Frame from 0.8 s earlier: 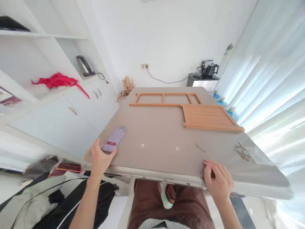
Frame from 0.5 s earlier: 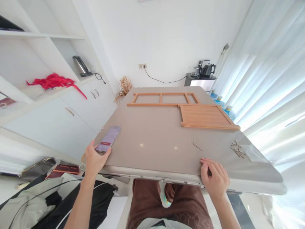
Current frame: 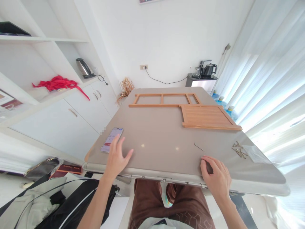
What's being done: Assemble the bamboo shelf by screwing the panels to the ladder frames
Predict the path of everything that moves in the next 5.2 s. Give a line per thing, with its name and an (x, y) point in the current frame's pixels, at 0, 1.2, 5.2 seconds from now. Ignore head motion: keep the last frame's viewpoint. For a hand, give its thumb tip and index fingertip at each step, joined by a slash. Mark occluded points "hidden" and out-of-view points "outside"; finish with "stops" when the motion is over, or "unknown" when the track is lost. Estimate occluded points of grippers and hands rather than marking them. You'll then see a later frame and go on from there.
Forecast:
bamboo shelf panel: (208, 117) (207, 118) (213, 122)
left hand: (131, 149)/(125, 137) (181, 116)/(181, 121) (197, 118)/(193, 117)
right hand: (204, 161)/(203, 158) (208, 131)/(202, 129) (227, 115)/(229, 114)

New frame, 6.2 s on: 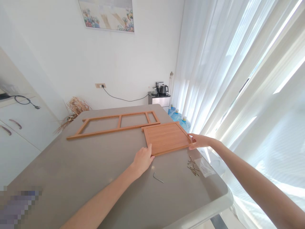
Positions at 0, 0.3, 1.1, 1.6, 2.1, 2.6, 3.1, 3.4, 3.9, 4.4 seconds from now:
left hand: (153, 157)/(151, 145) (152, 155)/(151, 147) (155, 184)/(158, 187) (154, 184)/(157, 187) (153, 184)/(156, 187) (146, 186)/(149, 182) (116, 132)/(115, 127) (125, 130)/(124, 127) (124, 123)/(122, 123) (128, 124)/(126, 122)
right hand: (189, 146)/(187, 136) (189, 143)/(188, 139) (189, 168)/(184, 162) (182, 164)/(181, 154) (176, 152)/(177, 151) (164, 162)/(162, 161) (142, 166)/(143, 171) (143, 160)/(146, 169) (143, 158)/(146, 168) (143, 158)/(146, 168)

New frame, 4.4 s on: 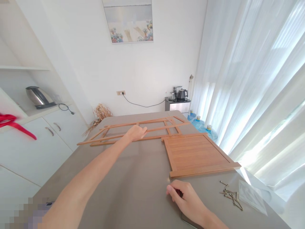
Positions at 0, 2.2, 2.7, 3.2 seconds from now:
bamboo ladder frame: (137, 126) outside outside outside
left hand: (147, 135)/(145, 131) outside outside outside

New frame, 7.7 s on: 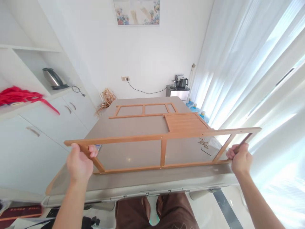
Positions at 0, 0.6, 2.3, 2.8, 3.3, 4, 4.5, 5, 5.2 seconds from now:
bamboo ladder frame: (163, 152) (151, 160) (152, 163) (150, 162) (150, 162) (148, 162) (142, 163) (148, 162) (148, 161)
left hand: (76, 142)/(88, 147) (90, 143)/(93, 149) (104, 156)/(102, 150) (101, 155)/(99, 147) unknown

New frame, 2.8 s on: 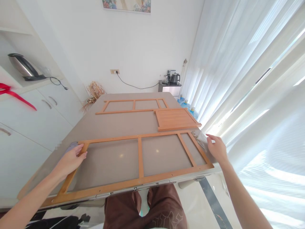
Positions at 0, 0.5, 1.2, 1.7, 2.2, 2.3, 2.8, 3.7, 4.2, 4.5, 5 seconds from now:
bamboo ladder frame: (141, 157) (140, 157) (136, 158) (131, 159) (136, 157) stops
right hand: (207, 138)/(205, 135) (196, 137)/(193, 133) (194, 138)/(192, 133) (191, 138)/(189, 134) (193, 137)/(190, 136) (193, 137)/(190, 136) (194, 138)/(190, 136) (188, 148)/(184, 142) (180, 153)/(177, 147) (190, 132)/(190, 128) (197, 122)/(198, 123)

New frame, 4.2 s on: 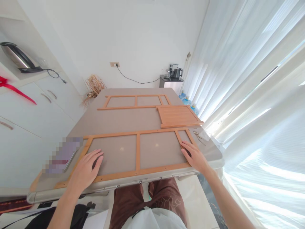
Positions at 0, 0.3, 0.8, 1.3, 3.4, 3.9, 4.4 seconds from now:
bamboo shelf panel: (178, 116) (178, 116) (178, 116) (180, 116) (174, 136) (167, 142) (160, 138)
left hand: (102, 159)/(103, 154) (125, 163)/(128, 156) (140, 166)/(143, 154) (140, 165)/(143, 152) (128, 143)/(133, 133) (127, 143)/(130, 141) (125, 136)/(130, 131)
right hand: (183, 151)/(180, 145) (193, 131)/(192, 126) (199, 120)/(200, 121) (204, 119)/(204, 120) (248, 135)/(221, 115) (191, 143)/(183, 131) (187, 145)/(177, 137)

